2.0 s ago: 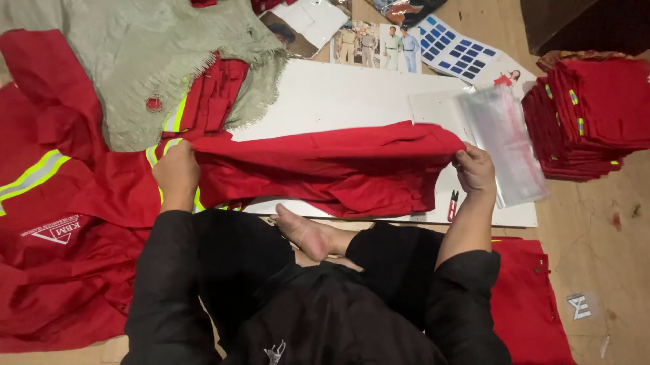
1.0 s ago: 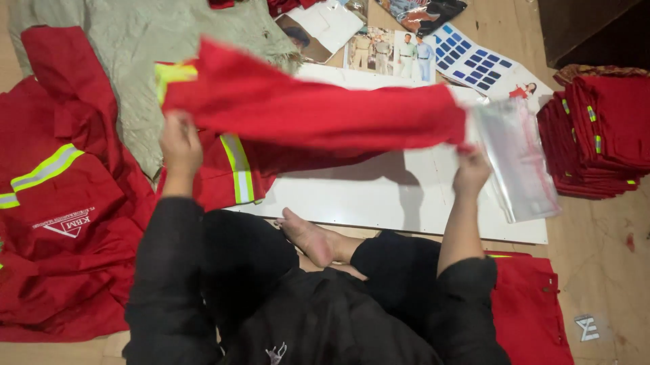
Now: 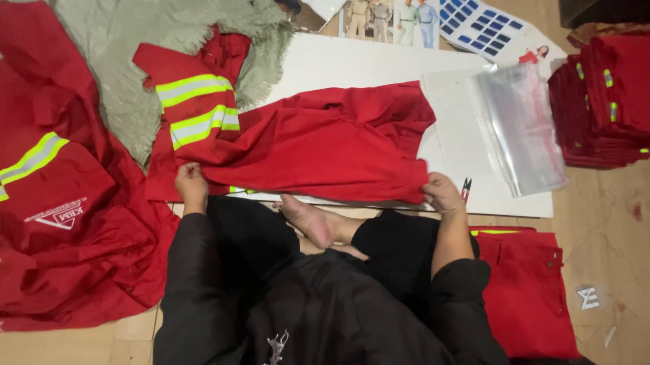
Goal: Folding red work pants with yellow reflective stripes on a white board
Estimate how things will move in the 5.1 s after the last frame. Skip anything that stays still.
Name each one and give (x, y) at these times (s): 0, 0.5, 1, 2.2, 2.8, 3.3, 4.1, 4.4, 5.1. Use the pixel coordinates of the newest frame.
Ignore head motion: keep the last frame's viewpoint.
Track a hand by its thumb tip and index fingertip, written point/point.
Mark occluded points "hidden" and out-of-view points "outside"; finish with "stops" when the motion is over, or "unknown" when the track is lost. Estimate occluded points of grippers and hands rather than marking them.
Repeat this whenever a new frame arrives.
red work pants with yellow reflective stripes: (289, 147) (291, 146) (277, 144) (277, 161) (282, 151) (271, 150) (267, 157) (270, 154) (274, 156)
left hand: (196, 167)/(196, 163) (195, 167)/(194, 164) (155, 138)/(125, 131) (332, 259)/(351, 245) (323, 156)/(332, 146) (309, 138)/(310, 139) (310, 178)/(306, 170) (304, 174)/(305, 176) (173, 167)/(161, 167)
right hand: (420, 186)/(427, 184) (412, 204)/(418, 204) (334, 239)/(337, 240) (412, 156)/(411, 165) (385, 174)/(407, 161) (387, 177)/(406, 169) stops

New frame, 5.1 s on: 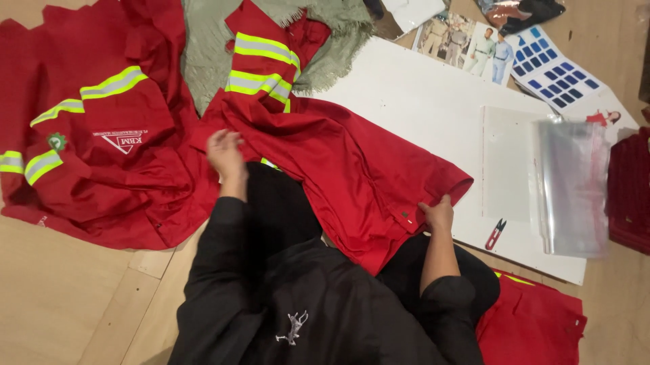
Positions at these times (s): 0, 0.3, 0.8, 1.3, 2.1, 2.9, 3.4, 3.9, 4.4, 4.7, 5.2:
left hand: (233, 133)/(224, 130) (173, 160)/(168, 162) (253, 132)/(235, 123) (334, 179)/(333, 156) (351, 180)/(358, 160) (380, 211)/(384, 203) (391, 258)/(400, 239) (395, 257)/(389, 242) (403, 274)/(413, 258) (396, 286)/(415, 255) (405, 265)/(415, 248)
right hand: (417, 205)/(437, 203) (418, 206)/(438, 204) (418, 202)/(435, 206) (430, 200)/(423, 194) (425, 202)/(438, 207) (438, 206)/(449, 209) (443, 197)/(445, 204) (420, 206)/(427, 214) (423, 202)/(432, 210) (424, 201)/(430, 208) (427, 203)/(447, 197)

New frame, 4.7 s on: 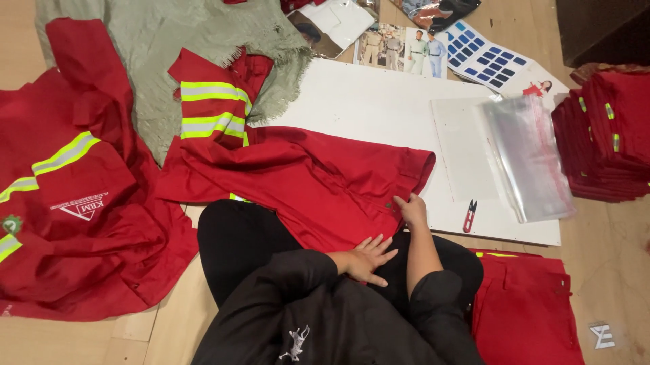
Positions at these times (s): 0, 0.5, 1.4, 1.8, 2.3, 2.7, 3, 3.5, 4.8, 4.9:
red work pants with yellow reflective stripes: (286, 172) (288, 172) (296, 178) (293, 181) (296, 180) (295, 177) (298, 178) (311, 190) (338, 175) (345, 179)
left hand: (385, 285)/(396, 251) (388, 262)/(394, 244) (385, 224)/(389, 201) (384, 225)/(392, 198) (383, 226)/(387, 209) (390, 216)/(394, 204) (352, 161)/(347, 164) (343, 185)/(336, 160) (274, 146)/(254, 148) (257, 166)/(242, 161)
right hand: (392, 198)/(400, 203) (395, 199)/(412, 189) (395, 223)/(408, 195) (389, 225)/(413, 199) (390, 224)/(405, 202) (400, 215)/(402, 208) (436, 209)/(440, 206) (447, 203)/(451, 202) (517, 195)/(525, 190) (534, 194)/(540, 189)

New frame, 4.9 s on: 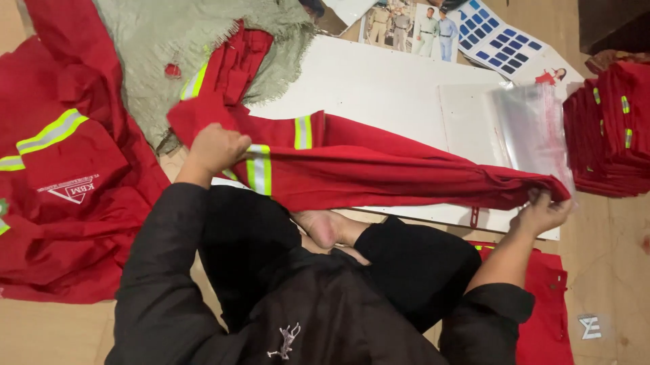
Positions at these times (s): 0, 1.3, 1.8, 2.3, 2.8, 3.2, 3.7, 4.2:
red work pants with yellow reflective stripes: (345, 167) (367, 186) (372, 181) (376, 182) (360, 168) (357, 171) (351, 184) (374, 123)
left hand: (251, 151)/(236, 145) (179, 247)/(180, 230) (310, 152)/(311, 149) (288, 159)/(290, 154) (206, 106)/(202, 109) (182, 130)/(183, 132) (297, 176)/(298, 158) (241, 70)/(240, 70)
right hand: (546, 191)/(553, 186) (539, 211)/(549, 207) (533, 223)/(545, 222) (530, 229)/(545, 230) (528, 232)/(543, 235) (525, 229)/(537, 226) (524, 231)/(545, 235) (588, 180)/(602, 185)

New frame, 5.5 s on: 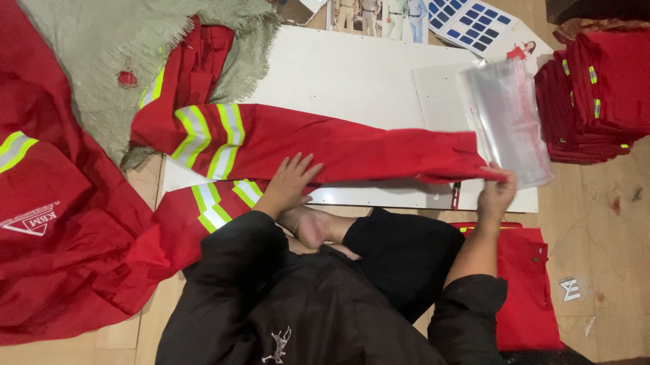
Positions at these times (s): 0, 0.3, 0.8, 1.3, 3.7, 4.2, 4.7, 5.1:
red work pants with yellow reflective stripes: (310, 150) (338, 169) (345, 162) (348, 162) (332, 182) (318, 194) (337, 189) (335, 182)
left hand: (309, 200)/(321, 164) (293, 150)/(283, 161) (388, 160)/(380, 170) (354, 181)/(355, 171) (147, 155)/(144, 153) (12, 69)/outside (227, 152)/(223, 118) (234, 161)/(233, 163)
right hand: (484, 169)/(491, 172) (570, 167)/(576, 154) (570, 187)/(579, 178) (544, 213)/(549, 202) unknown

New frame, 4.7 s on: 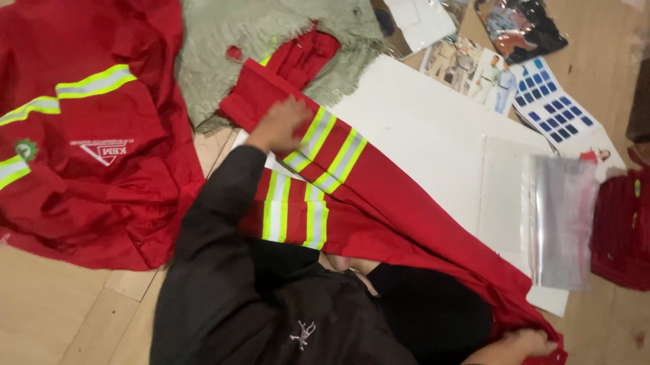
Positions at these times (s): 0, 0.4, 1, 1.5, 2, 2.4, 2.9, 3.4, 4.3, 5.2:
red work pants with yellow reflective stripes: (381, 215) (379, 208) (369, 223) (378, 231) (365, 230) (377, 228) (401, 170) (344, 187) (340, 194) (354, 194)
left hand: (297, 145)/(305, 114) (300, 156)/(299, 157) (272, 167)/(270, 164) (277, 202)/(281, 196) (270, 227)/(266, 228) (270, 204)/(269, 202) (247, 83)/(249, 84) (219, 173)/(216, 170) (301, 164)/(296, 153) (333, 157)/(329, 147)
right hand: (522, 307)/(515, 322) (545, 316)/(553, 314) (563, 338)/(560, 338) (580, 323)/(583, 317) (572, 298)/(573, 289) (594, 305)/(587, 295) (629, 280)/(625, 270) (520, 309)/(525, 297) (473, 214)/(476, 216) (489, 250)/(496, 247)

